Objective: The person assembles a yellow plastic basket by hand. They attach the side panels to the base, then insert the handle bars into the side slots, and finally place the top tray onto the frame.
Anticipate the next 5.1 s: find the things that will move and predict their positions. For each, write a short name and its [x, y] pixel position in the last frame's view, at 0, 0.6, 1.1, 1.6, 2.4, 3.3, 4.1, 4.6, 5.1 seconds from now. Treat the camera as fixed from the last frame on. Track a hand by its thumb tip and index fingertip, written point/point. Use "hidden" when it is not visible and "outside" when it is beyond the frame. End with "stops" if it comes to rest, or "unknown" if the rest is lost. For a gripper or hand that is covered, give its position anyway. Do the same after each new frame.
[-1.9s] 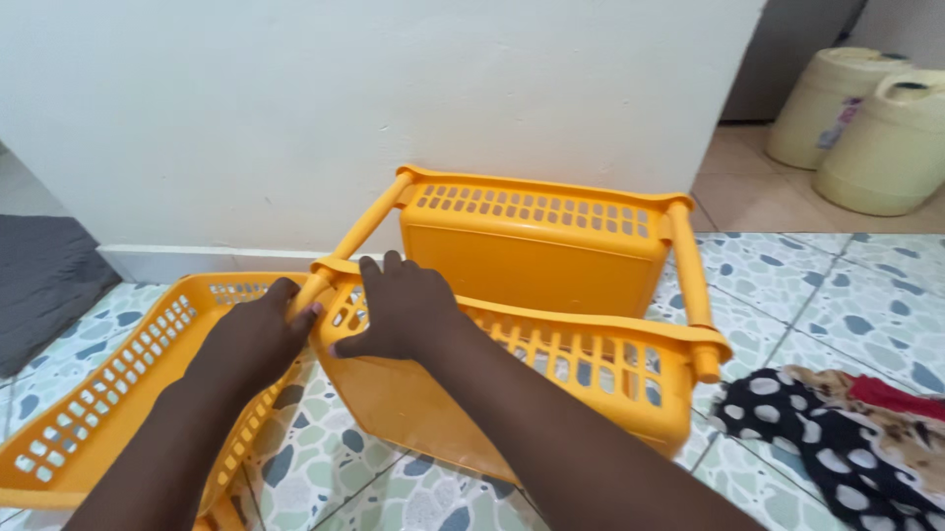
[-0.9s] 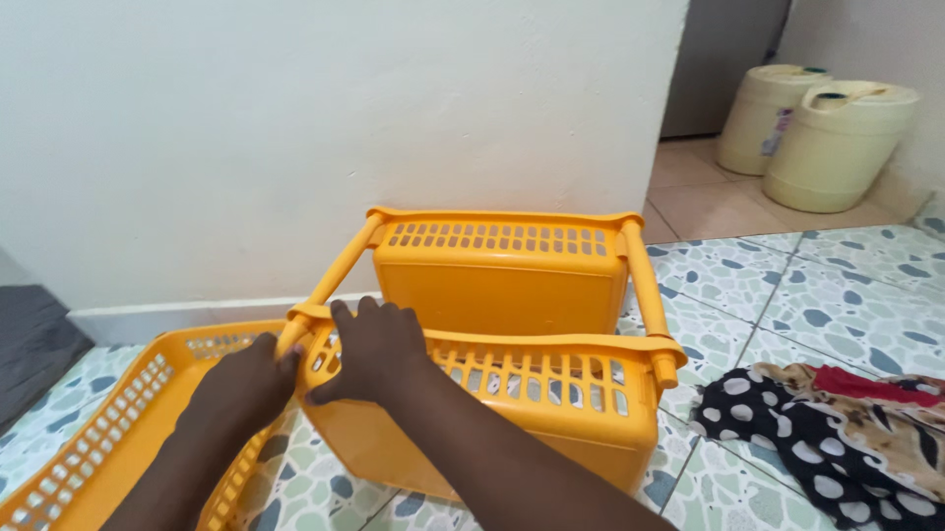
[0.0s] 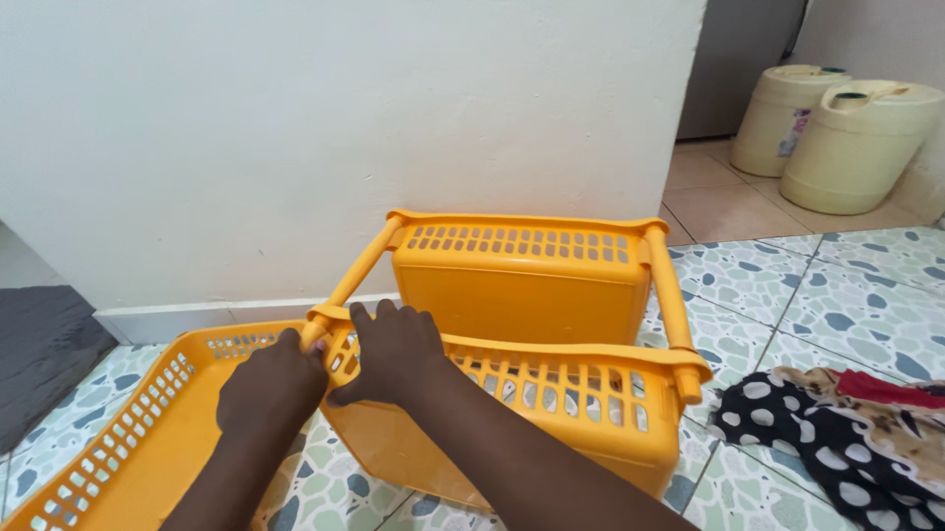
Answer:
yellow two-tier plastic basket rack: [509, 354] [509, 359] [505, 366] [505, 366] [505, 366] [511, 359] [418, 330] [346, 338] [369, 378]
yellow plastic rod: [266, 395] [220, 422] stops
yellow plastic rod: hidden hidden outside outside [363, 474] [606, 236] [579, 277] [514, 284] [385, 287]
left hand: [318, 343]/[295, 361] [176, 357]/[233, 366] outside outside [348, 365]/[373, 352] [537, 334]/[489, 278] [491, 334]/[440, 317] [418, 326]/[371, 309] [382, 289]/[437, 327]
right hand: [332, 410]/[359, 308] [316, 396]/[343, 306] [247, 530]/[280, 513] outside/[311, 519] [281, 309]/[303, 302] [598, 277]/[609, 249] [547, 273]/[552, 255] [482, 266]/[504, 256] [403, 314]/[380, 272]

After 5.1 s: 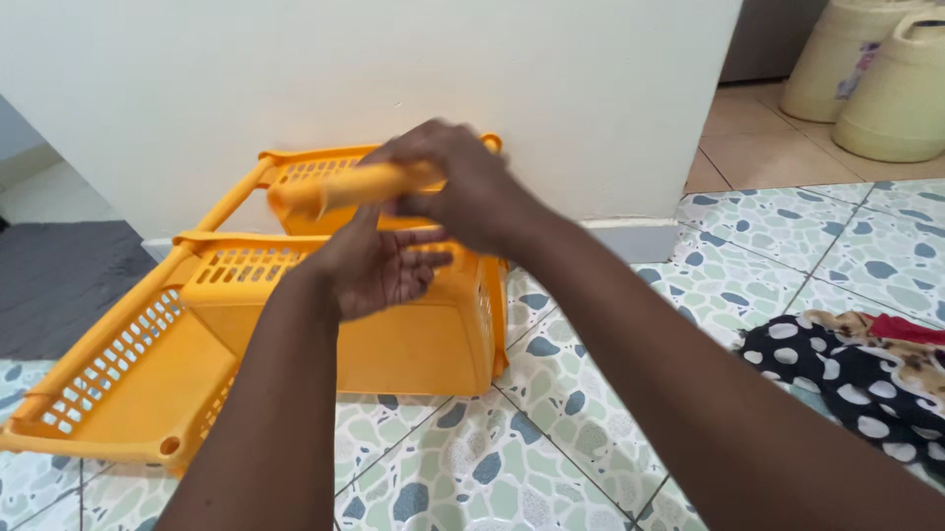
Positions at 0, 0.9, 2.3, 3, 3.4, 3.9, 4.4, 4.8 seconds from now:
yellow two-tier plastic basket rack: [362, 265] [372, 247] [364, 252] [357, 255] [349, 247] [362, 242] [356, 243] [363, 245]
yellow plastic rod: [376, 181] [408, 326] [455, 356] [454, 337] [451, 302] [454, 299] [449, 294] [454, 315]
left hand: [381, 194]/[433, 234] [463, 283]/[443, 267] [485, 277]/[457, 281] [483, 266]/[453, 269] [485, 262]/[452, 268] [480, 271]/[455, 272] [468, 276]/[452, 280] [481, 298]/[445, 286]
right hand: [393, 209]/[372, 167] [471, 187]/[488, 175] [486, 217]/[488, 209] [480, 216]/[484, 209] [479, 206]/[477, 204] [489, 203]/[475, 208] [482, 219]/[460, 222] [482, 200]/[468, 216]

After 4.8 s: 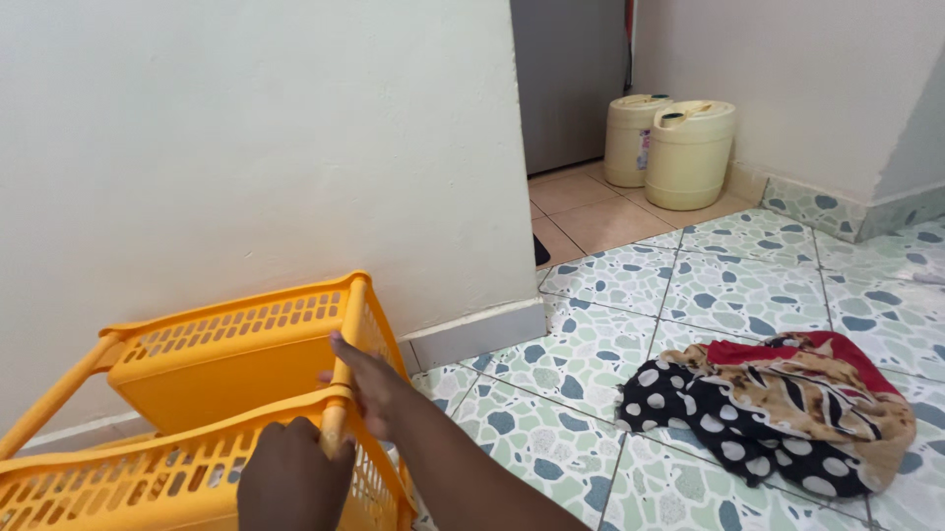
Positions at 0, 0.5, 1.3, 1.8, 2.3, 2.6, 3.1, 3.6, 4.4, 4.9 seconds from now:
yellow two-tier plastic basket rack: [207, 420] [208, 421] [186, 444] [179, 435] [176, 445] [182, 438] [185, 433] [183, 434] [189, 437] [182, 448]
yellow plastic rod: [322, 472] [307, 477] outside [297, 502] [297, 499] outside [294, 508] [303, 507] [309, 525] [271, 392]
left hand: [350, 444]/[309, 441] [326, 453]/[306, 446] [334, 465]/[297, 452] [325, 456]/[299, 456] [328, 455]/[296, 454] [339, 452]/[288, 452] [325, 452]/[299, 454] [332, 452]/[306, 457] [338, 412]/[300, 414] [316, 411]/[257, 342]
right hand: [336, 341]/[330, 357] [315, 365]/[310, 379] [313, 353]/[309, 370] [309, 363]/[302, 381] [308, 365]/[299, 388] [311, 355]/[300, 378] [313, 352]/[303, 369] [315, 355]/[309, 372] [322, 345]/[317, 368] [303, 275]/[249, 346]

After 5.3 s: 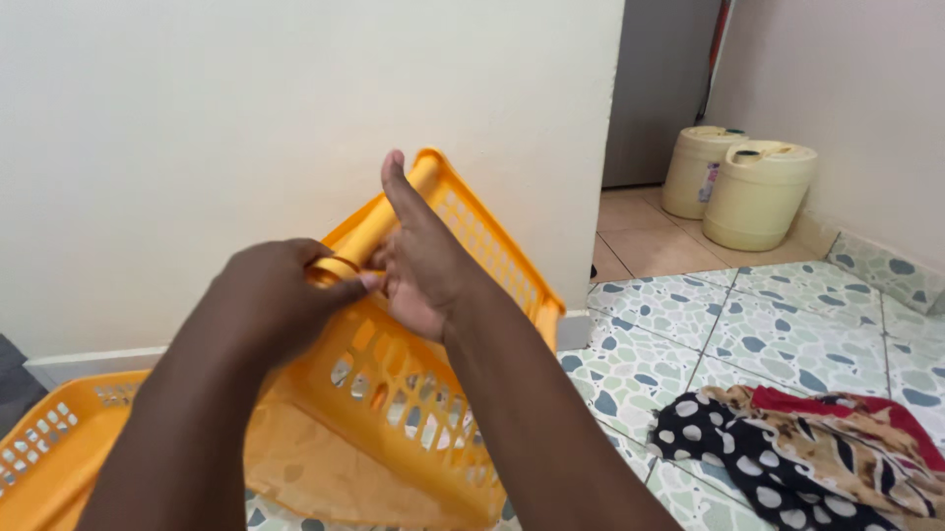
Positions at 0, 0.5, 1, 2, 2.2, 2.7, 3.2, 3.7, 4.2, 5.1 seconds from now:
yellow two-tier plastic basket rack: [399, 354] [365, 327] [355, 339] [450, 362] [426, 380] [399, 379] [397, 385] [410, 390] stops
yellow plastic rod: [303, 295] [166, 343] outside stops
yellow plastic rod: hidden hidden hidden hidden hidden hidden outside outside outside [112, 504]
left hand: [364, 288]/[327, 283] [237, 277]/[225, 290] [398, 293]/[359, 280] [259, 303]/[315, 328] [273, 333]/[295, 350] [265, 357]/[240, 359] [261, 393]/[228, 379] outside outside [184, 384]/[193, 409]
right hand: [393, 158]/[328, 217] [429, 268]/[471, 247] [454, 257]/[473, 242] [245, 347]/[317, 329] [240, 394]/[301, 319] [341, 456]/[330, 341] [314, 419]/[330, 335] [118, 487]/[120, 474] [151, 514]/[163, 503] [273, 404]/[286, 346]

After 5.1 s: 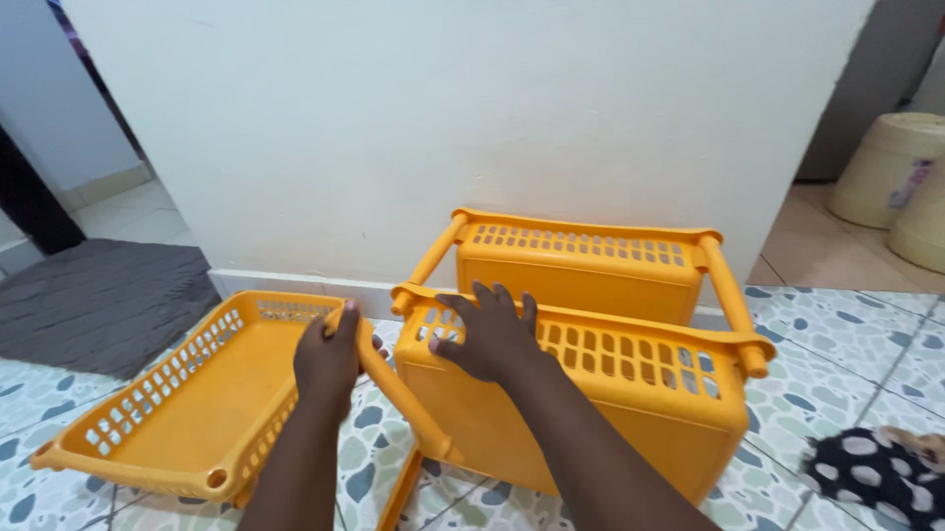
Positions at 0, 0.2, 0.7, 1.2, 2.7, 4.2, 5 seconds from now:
yellow two-tier plastic basket rack: [576, 347] [572, 326] [598, 340] [597, 344] [588, 344] [584, 342] [599, 356]
yellow plastic rod: [390, 383] [366, 369] [373, 375] [367, 349] [416, 341] [411, 331] [398, 334]
left hand: [355, 306]/[355, 329] [393, 274]/[387, 301] [414, 319]/[408, 333] [414, 320]/[403, 331] [418, 316]/[407, 332] [415, 312]/[397, 318] [403, 320]/[402, 310]
right hand: [429, 339]/[442, 288] [434, 338]/[450, 287] [478, 336]/[480, 303] [481, 329]/[481, 305] [445, 361]/[469, 296] [440, 361]/[464, 294] [438, 371]/[479, 307]

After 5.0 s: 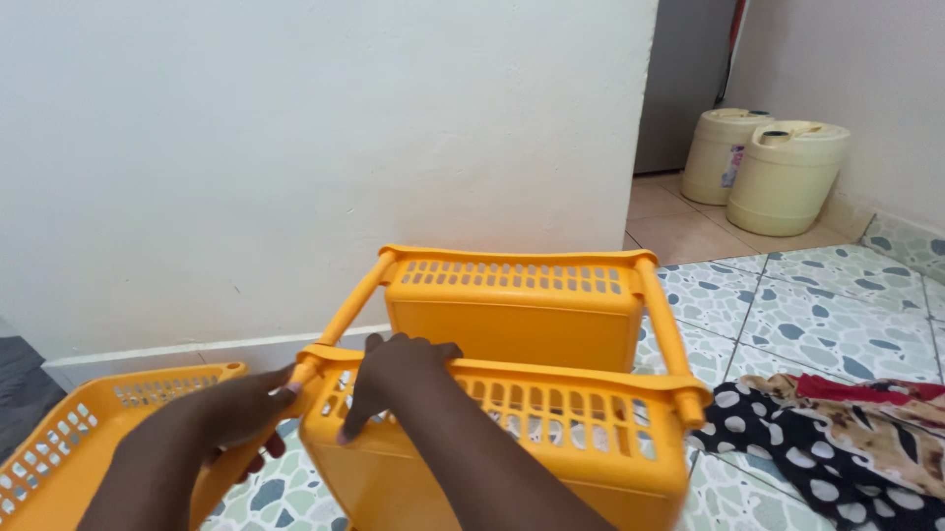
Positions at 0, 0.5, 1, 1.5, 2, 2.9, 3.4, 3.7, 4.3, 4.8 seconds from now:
yellow two-tier plastic basket rack: [502, 386] [518, 384] [523, 383] [522, 383] [534, 379] [539, 388] [537, 382] [540, 386] [568, 389] [511, 401]
yellow plastic rod: [244, 450] [274, 420] [277, 422] [275, 423] [258, 449] [249, 456] [244, 450] [255, 450] [276, 441] [198, 428]
left hand: [297, 386]/[297, 373] [315, 369]/[301, 404] [319, 372]/[303, 405] [322, 367]/[307, 399] [333, 363]/[314, 392] [328, 366]/[309, 402] [332, 359]/[308, 393] [328, 365]/[309, 410] [350, 356]/[331, 386] [291, 353]/[252, 374]
right hand: [341, 439]/[380, 354] [319, 359]/[326, 332] [323, 317]/[382, 295] [347, 336]/[357, 343] [350, 314]/[362, 356] [342, 331]/[377, 354] [340, 346]/[378, 341] [357, 321]/[381, 338] [380, 320]/[401, 350] [397, 456]/[394, 337]

